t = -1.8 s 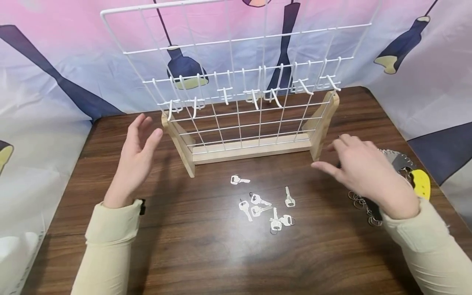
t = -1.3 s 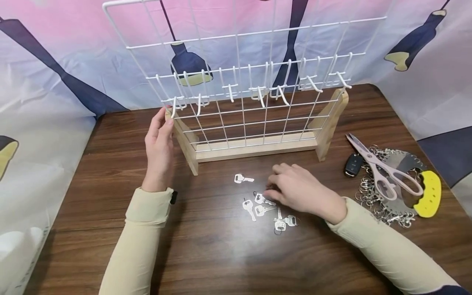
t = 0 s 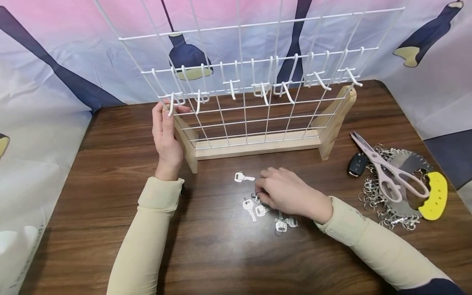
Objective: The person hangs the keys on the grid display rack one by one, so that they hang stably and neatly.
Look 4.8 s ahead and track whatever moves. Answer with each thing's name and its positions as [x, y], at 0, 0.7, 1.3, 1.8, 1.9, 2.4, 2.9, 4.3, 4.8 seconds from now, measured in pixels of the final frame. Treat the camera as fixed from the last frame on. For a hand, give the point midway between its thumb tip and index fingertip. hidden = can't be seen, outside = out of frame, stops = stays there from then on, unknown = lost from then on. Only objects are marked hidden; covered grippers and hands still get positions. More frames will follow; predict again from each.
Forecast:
silver key with ring: [257, 197] [242, 188] [212, 152] [190, 137] [185, 137] [175, 132] [170, 131] [178, 120] [178, 120]
right hand: [255, 197] [236, 181] [208, 150] [184, 132] [181, 131] [174, 127] [170, 124] [222, 166] [238, 180]

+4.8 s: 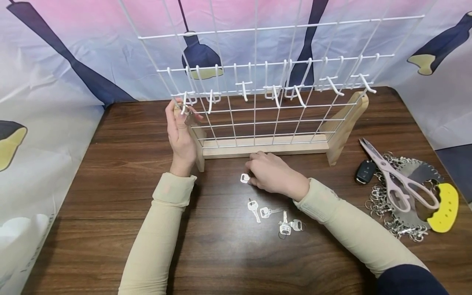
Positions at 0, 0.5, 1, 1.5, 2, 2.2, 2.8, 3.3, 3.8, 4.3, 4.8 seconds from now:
silver key with ring: [246, 179] [244, 178] [245, 179] [245, 179] [245, 183] [244, 180] [229, 160] [227, 149] [221, 143] [213, 134] [213, 131]
right hand: [244, 180] [242, 178] [243, 174] [244, 174] [241, 173] [237, 172] [224, 158] [221, 139] [217, 130] [209, 121] [210, 118]

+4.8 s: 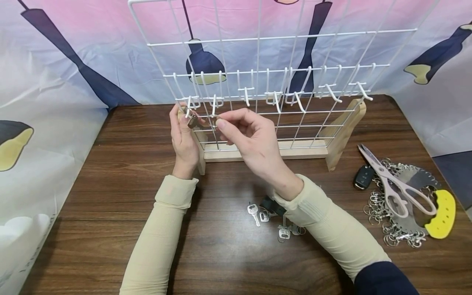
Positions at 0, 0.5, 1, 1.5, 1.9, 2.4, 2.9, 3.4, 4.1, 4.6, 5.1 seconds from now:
silver key with ring: [215, 134] [216, 133] [217, 122] stops
silver key with ring: [254, 213] [254, 213] [254, 213] [254, 213] [254, 213] [253, 214] [254, 215] [251, 215] [236, 190] [234, 165] [239, 149]
right hand: [213, 121] [213, 121] [223, 135] [238, 183] [244, 201] [242, 205] [244, 206] [246, 204] [234, 190] [231, 161] [238, 142]

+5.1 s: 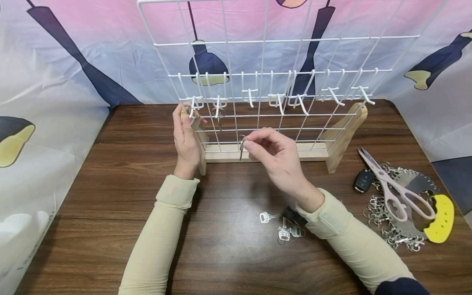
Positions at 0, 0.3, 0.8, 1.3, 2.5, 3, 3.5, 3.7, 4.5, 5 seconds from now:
silver key with ring: [242, 149] [246, 143] [251, 131] [250, 129] [250, 116] stops
right hand: [241, 143] [245, 137] [250, 125] [249, 118] [233, 159] [250, 206] [260, 209] [260, 208] unknown

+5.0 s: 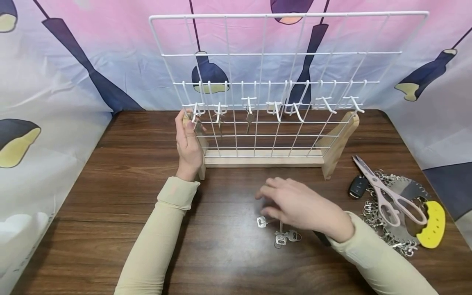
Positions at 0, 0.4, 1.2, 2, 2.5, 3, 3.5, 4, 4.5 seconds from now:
silver key with ring: [263, 221] [261, 221] [260, 221] [257, 204] [269, 163] [274, 138] [273, 133] [276, 132] [276, 125]
right hand: [254, 206] [254, 223] [254, 222] [255, 205] [267, 157] [278, 132] [279, 127] [277, 130] [271, 181]

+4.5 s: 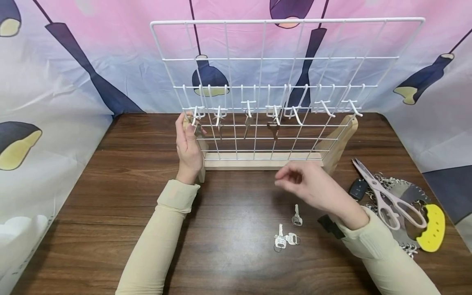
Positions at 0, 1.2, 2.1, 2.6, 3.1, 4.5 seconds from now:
silver key with ring: [296, 217] [295, 218] [289, 219] [288, 212] [287, 186] [298, 141]
right hand: [271, 184] [290, 222] [286, 221] [287, 213] [284, 186] [299, 131]

